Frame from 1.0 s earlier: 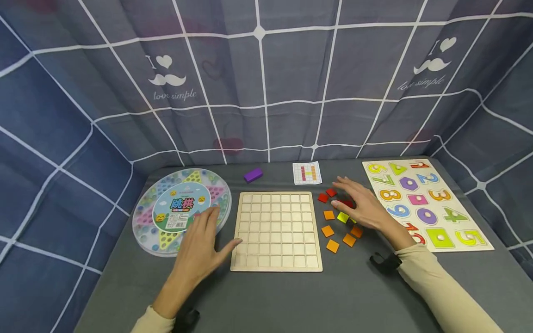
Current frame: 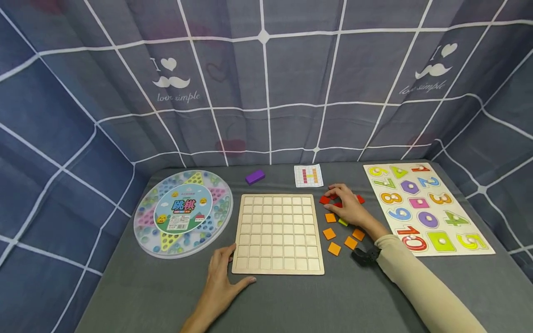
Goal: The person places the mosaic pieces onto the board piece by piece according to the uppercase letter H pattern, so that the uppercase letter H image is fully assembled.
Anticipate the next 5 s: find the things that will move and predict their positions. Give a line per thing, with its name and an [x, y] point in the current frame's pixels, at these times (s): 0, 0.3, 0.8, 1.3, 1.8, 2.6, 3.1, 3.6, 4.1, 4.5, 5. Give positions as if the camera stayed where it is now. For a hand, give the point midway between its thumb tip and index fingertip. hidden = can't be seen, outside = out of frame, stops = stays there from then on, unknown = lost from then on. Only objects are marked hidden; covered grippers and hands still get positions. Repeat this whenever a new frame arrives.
red square mosaic tile: [324, 200] [324, 200] [325, 201] [325, 201] [325, 202] [325, 199] [324, 196] [304, 194] [268, 201] [265, 206] [266, 208]
right hand: [325, 202] [325, 202] [325, 202] [325, 202] [326, 202] [325, 200] [325, 196] [304, 197] [268, 203] [265, 208] [266, 210]

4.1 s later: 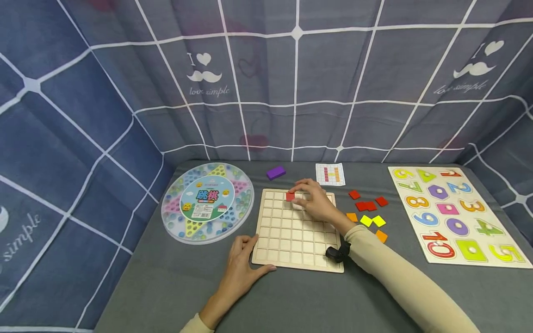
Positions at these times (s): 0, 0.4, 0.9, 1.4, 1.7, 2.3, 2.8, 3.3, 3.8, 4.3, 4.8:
right hand: [289, 198] [286, 203] [286, 205] [286, 206] [286, 206] [286, 206] [289, 204] [325, 193] [350, 194] stops

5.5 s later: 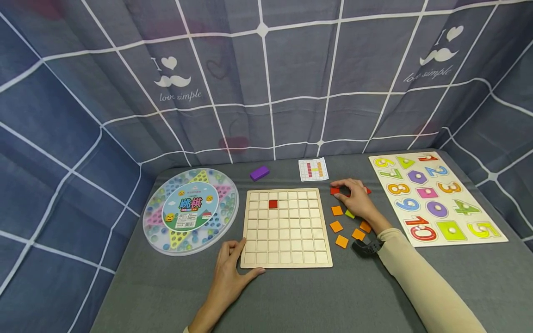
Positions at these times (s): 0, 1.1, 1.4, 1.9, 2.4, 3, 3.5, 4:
red square mosaic tile: [335, 191] [334, 189] [334, 190] [325, 191] [288, 203] [273, 210] stops
right hand: [334, 191] [334, 189] [333, 189] [323, 192] [286, 204] [270, 211] stops

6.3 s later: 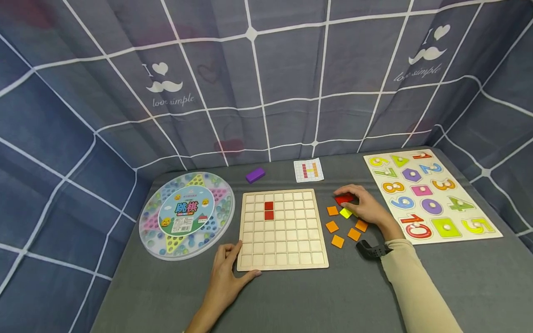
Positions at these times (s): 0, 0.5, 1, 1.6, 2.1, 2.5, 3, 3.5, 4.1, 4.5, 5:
red square mosaic tile: [340, 200] [340, 200] [340, 200] [340, 198] [340, 198] [340, 198] [337, 196] [320, 198] [273, 218] [269, 222] [268, 225]

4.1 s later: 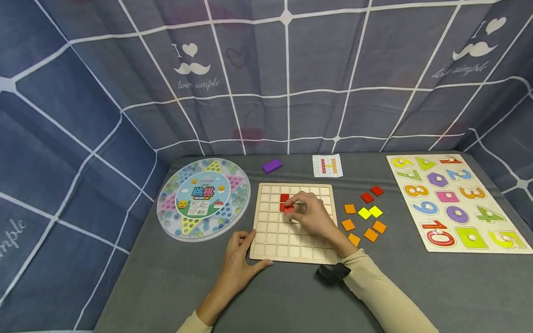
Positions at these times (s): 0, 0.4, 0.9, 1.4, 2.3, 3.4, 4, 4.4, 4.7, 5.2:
right hand: [284, 212] [279, 217] [278, 219] [278, 219] [279, 219] [360, 193] [358, 196] [356, 195] [354, 195] [357, 200]

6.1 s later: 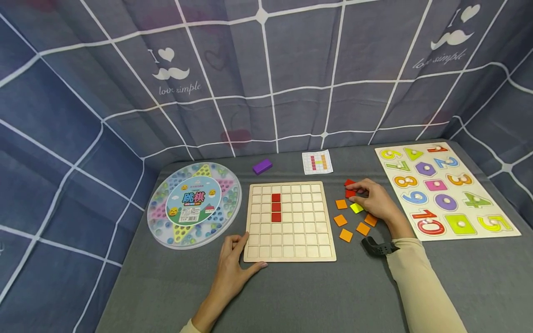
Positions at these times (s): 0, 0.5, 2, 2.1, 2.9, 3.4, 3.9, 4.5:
red square mosaic tile: [351, 193] [351, 193] [280, 223] [278, 225] stops
right hand: [348, 193] [348, 193] [275, 227] stops

